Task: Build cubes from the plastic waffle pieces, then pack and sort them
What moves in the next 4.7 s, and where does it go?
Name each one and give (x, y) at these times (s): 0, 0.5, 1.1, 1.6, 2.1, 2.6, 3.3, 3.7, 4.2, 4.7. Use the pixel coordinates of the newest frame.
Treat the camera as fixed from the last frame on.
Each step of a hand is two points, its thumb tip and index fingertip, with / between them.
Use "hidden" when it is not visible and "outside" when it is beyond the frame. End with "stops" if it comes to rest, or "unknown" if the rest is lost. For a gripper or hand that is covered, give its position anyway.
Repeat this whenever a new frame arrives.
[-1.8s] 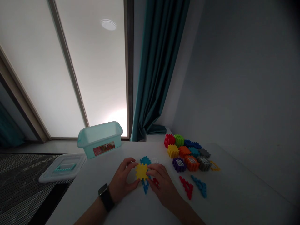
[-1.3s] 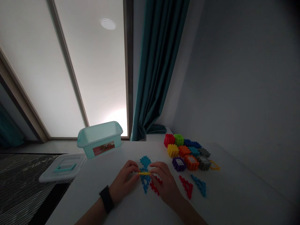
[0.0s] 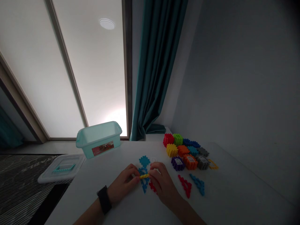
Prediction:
yellow square waffle piece: (145, 177) (139, 171) (141, 172) (143, 170) (150, 164) (165, 149) (172, 146) stops
left hand: (140, 178)/(139, 182) (134, 180)/(135, 166) (135, 180)/(137, 167) (138, 178)/(139, 165) (144, 172)/(146, 160) (162, 155)/(161, 147) (171, 151)/(170, 145) stops
right hand: (151, 176)/(148, 178) (149, 179)/(144, 175) (148, 178)/(145, 176) (151, 176)/(148, 174) (158, 169)/(154, 166) (187, 157)/(182, 151) (193, 157)/(188, 150) stops

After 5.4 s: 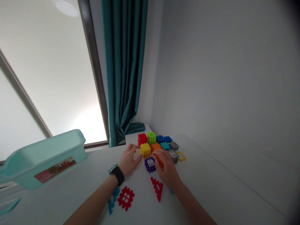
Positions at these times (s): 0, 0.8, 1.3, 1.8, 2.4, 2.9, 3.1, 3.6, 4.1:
blue triangular waffle piece: (107, 189) (107, 189) (107, 191) (106, 192) (98, 193) (99, 192) (98, 192) (100, 190) (98, 197)
blue triangular waffle piece: (112, 202) (112, 202) (112, 202) (111, 202) (108, 202) (106, 207) stops
left hand: (140, 156)/(141, 150) (104, 188)/(110, 180) (105, 199)/(110, 187) (99, 194)/(104, 193) (93, 200)/(96, 194) (93, 197)/(94, 196) (92, 196)/(94, 195) (90, 196)/(94, 194) (95, 202)/(97, 195)
right hand: (157, 159)/(152, 155) (134, 178)/(128, 178) (119, 192)/(114, 193) (120, 201)/(114, 197) (120, 198)/(115, 195) (119, 195)/(115, 193) (117, 192)/(114, 189) (110, 193)/(108, 184) (110, 196)/(107, 192)

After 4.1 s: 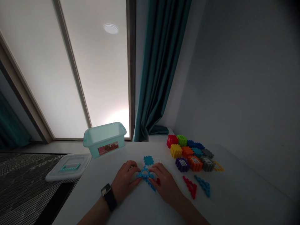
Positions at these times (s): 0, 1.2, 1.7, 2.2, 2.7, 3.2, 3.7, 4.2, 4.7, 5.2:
blue triangular waffle piece: (145, 174) (144, 170) (148, 176) (148, 176) (144, 173) (139, 177) (142, 184) (144, 180) (144, 181) (166, 187)
left hand: (140, 178)/(140, 173) (139, 174)/(139, 172) (143, 176)/(141, 183) (142, 174)/(139, 182) (140, 168)/(137, 176) (137, 168)/(134, 173) (140, 173)/(138, 180) (141, 198)/(143, 167) (142, 196)/(143, 169) (165, 205)/(163, 175)
right hand: (151, 178)/(148, 174) (153, 175)/(149, 172) (155, 169)/(155, 176) (155, 168)/(156, 176) (151, 181)/(147, 183) (147, 185)/(141, 176) (147, 191)/(143, 179) (150, 185)/(145, 176) (150, 188)/(143, 176) (172, 196)/(167, 190)

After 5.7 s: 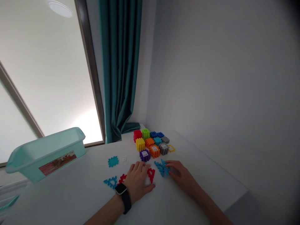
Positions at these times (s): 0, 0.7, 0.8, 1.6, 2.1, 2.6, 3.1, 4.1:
left hand: (153, 187)/(151, 169) (154, 184)/(151, 168) (153, 184)/(150, 168) (154, 184)/(150, 168) (151, 180)/(148, 166) (116, 178)/(118, 173) (104, 186)/(109, 181) (103, 188)/(104, 186)
right hand: (168, 171)/(165, 167) (163, 171)/(159, 167) (163, 171)/(159, 166) (163, 172)/(159, 168) (165, 168)/(161, 164) (141, 172)/(136, 171) (118, 188)/(112, 184) (120, 187)/(112, 183)

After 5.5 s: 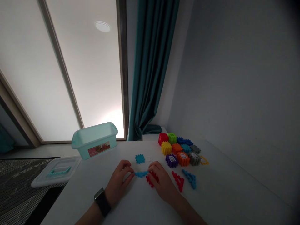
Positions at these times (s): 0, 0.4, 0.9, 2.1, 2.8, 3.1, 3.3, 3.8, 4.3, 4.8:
blue triangular waffle piece: (141, 174) (141, 168) (141, 175) (140, 177) (139, 177) (141, 177) (143, 176) (152, 172) (182, 178) (189, 177)
left hand: (134, 173)/(134, 176) (135, 170)/(134, 178) (136, 192)/(139, 165) (138, 191)/(137, 164) (136, 191)/(137, 165) (138, 190)/(138, 166) (139, 190)/(140, 166) (151, 185)/(150, 163) (182, 192)/(177, 169) (187, 190)/(186, 181)
right hand: (149, 173)/(148, 175) (145, 174)/(145, 177) (146, 174)/(148, 181) (144, 184)/(139, 178) (144, 184)/(139, 179) (145, 183)/(141, 177) (148, 182)/(143, 177) (159, 179)/(154, 175) (190, 185)/(185, 180) (199, 182)/(195, 179)

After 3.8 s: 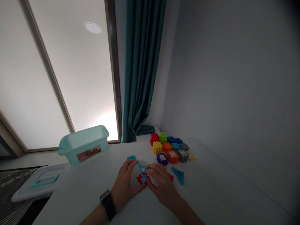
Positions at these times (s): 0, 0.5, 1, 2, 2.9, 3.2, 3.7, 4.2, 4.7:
blue triangular waffle piece: (143, 173) (171, 176) (178, 174) (177, 175) (177, 172) (180, 174) stops
teal square waffle piece: (132, 158) (132, 158) (132, 158) (132, 158) (132, 158) (132, 158) (130, 163) (127, 169) (126, 170)
left hand: (142, 185)/(140, 164) (171, 189)/(167, 167) (177, 186)/(175, 178) (176, 185)/(176, 177) (168, 181)/(169, 178) (143, 173)/(146, 169) (125, 175)/(130, 169) (120, 181)/(125, 174) (120, 180)/(125, 175)
right hand: (148, 178)/(144, 175) (178, 181)/(174, 177) (186, 178)/(183, 175) (184, 179)/(180, 175) (180, 176)/(176, 175) (163, 174)/(159, 173) (145, 178)/(139, 177) (143, 174)/(138, 172) (143, 182)/(140, 179)

